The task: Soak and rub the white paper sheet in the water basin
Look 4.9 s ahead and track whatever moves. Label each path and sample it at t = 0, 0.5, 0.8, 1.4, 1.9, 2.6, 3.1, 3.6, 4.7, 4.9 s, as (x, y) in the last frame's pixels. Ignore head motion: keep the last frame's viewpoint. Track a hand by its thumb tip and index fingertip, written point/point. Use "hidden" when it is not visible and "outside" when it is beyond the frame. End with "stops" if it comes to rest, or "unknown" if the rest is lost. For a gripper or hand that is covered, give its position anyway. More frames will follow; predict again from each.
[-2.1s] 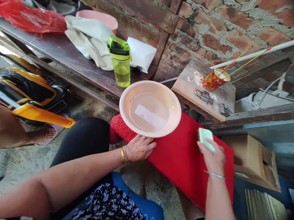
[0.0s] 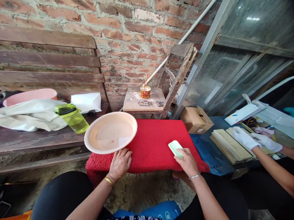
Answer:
light green scrub brush: (176, 149) (180, 154) (196, 156) (172, 156) (199, 166) (149, 158) (119, 164) (130, 160) (163, 146) (193, 151)
left hand: (128, 155)/(132, 153) (129, 155)/(132, 152) (129, 155)/(132, 153) (129, 155)/(132, 152) (130, 156)/(132, 155) (98, 155)/(103, 150) (89, 147)/(93, 143) (90, 149)/(96, 145) (113, 145)/(114, 142) (113, 145)/(115, 143)
right hand: (176, 156)/(176, 150) (181, 162)/(181, 156) (193, 161)/(193, 156) (170, 163)/(173, 157) (193, 170)/(197, 165) (149, 167)/(150, 159) (122, 172)/(121, 164) (131, 167)/(132, 159) (161, 151)/(164, 146) (188, 154)/(191, 151)

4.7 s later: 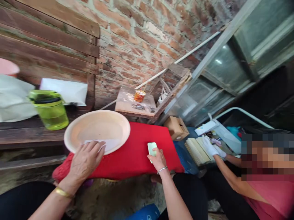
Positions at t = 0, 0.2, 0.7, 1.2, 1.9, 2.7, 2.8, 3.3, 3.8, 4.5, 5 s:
light green scrub brush: (153, 151) (178, 156) (140, 155) (186, 154) (163, 144) (192, 147) (195, 148) (142, 142) (183, 143) (184, 155) (160, 138)
left hand: (105, 147)/(106, 144) (106, 147)/(107, 145) (127, 166)/(132, 161) (123, 160)/(123, 154) (119, 158)/(121, 153) (115, 160)/(117, 156) (118, 159)/(118, 154) (119, 158)/(121, 154) stops
right hand: (151, 156)/(153, 151) (174, 159)/(175, 156) (140, 165)/(140, 156) (183, 157)/(184, 154) (163, 150)/(161, 145) unknown

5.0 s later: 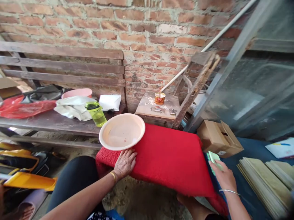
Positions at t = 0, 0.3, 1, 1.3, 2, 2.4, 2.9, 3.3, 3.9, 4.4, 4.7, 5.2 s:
light green scrub brush: (180, 146) (162, 132) (194, 135) (202, 144) (170, 137) (176, 143) (170, 151) (189, 159) (147, 166) (206, 181) (139, 162) (200, 183)
left hand: (133, 158)/(137, 155) (132, 159)/(137, 155) (131, 160)/(136, 156) (132, 160)/(136, 156) (134, 159)/(137, 155) (134, 160)/(138, 156) (134, 160)/(138, 156) (135, 159)/(138, 156) (134, 158)/(137, 155) (132, 161)/(136, 159) (126, 156)/(129, 155) (131, 159)/(133, 158)

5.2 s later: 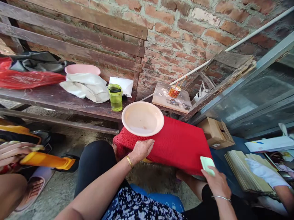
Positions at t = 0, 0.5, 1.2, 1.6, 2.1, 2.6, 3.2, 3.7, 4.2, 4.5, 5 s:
light green scrub brush: (208, 166) (160, 153) (194, 166) (224, 176) (144, 144) (150, 144) (161, 131) (191, 140) (201, 140) (164, 126) (189, 127)
left hand: (153, 143)/(154, 142) (155, 143)/(155, 144) (155, 144)/(156, 144) (154, 145)/(156, 144) (140, 130)/(141, 127) (143, 130)/(144, 130) (147, 139)/(150, 137) (155, 146)/(158, 144) (152, 145)/(157, 141) (154, 146)/(157, 143) (156, 146)/(158, 142)
right hand: (205, 167)/(209, 166) (159, 160)/(160, 155) (191, 171)/(194, 173) (215, 173)/(219, 178) (144, 151)/(145, 144) (152, 151)/(151, 144) (158, 132)/(162, 132) (188, 143)/(190, 141) (195, 138)/(194, 137) (163, 130)/(164, 128) (184, 128)/(187, 127)

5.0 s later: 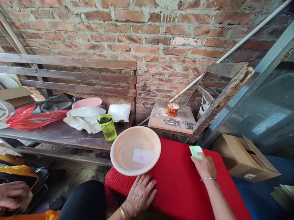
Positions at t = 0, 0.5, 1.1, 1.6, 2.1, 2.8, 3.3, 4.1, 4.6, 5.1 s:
light green scrub brush: (197, 153) (201, 152) (162, 145) (233, 167) (235, 185) (210, 167) (194, 156) (195, 145) (214, 168) (243, 202)
left hand: (153, 187)/(156, 181) (152, 187)/(155, 181) (151, 186)/(155, 181) (151, 186)/(154, 181) (149, 183)/(153, 180) (150, 183)/(154, 180) (150, 186)/(155, 180) (148, 188)/(154, 181) (147, 186)/(154, 181) (148, 185)/(153, 180)
right hand: (191, 155)/(195, 153) (200, 158)/(202, 155) (161, 151)/(162, 146) (231, 169)/(232, 169) (235, 184)/(231, 184) unknown

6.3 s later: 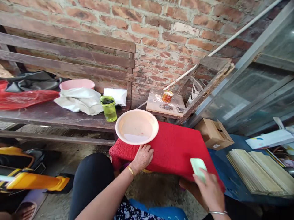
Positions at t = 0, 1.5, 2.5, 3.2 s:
left hand: (151, 153)/(152, 152) (132, 146)/(138, 143) (141, 149)/(146, 147) (144, 151)/(150, 149)

